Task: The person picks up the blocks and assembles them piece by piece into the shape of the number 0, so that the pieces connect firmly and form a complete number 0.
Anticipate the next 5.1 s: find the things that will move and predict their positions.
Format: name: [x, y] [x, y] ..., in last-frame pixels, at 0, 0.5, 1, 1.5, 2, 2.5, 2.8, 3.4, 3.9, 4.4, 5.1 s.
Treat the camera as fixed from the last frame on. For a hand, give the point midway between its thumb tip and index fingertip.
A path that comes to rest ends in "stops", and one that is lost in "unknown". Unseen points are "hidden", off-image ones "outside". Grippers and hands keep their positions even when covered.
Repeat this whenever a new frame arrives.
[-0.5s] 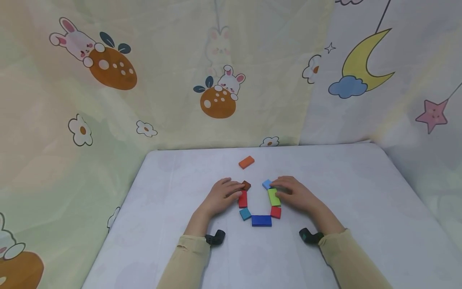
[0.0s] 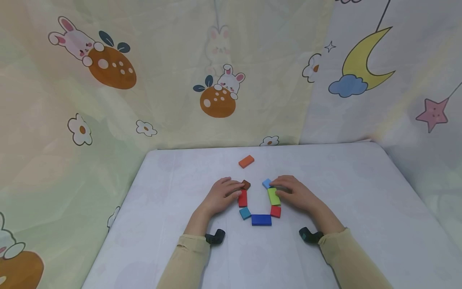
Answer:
orange rectangular block: [246, 161] [246, 161] [246, 161] [246, 161] [246, 161] [246, 161] [245, 161] [253, 172] [255, 178] stops

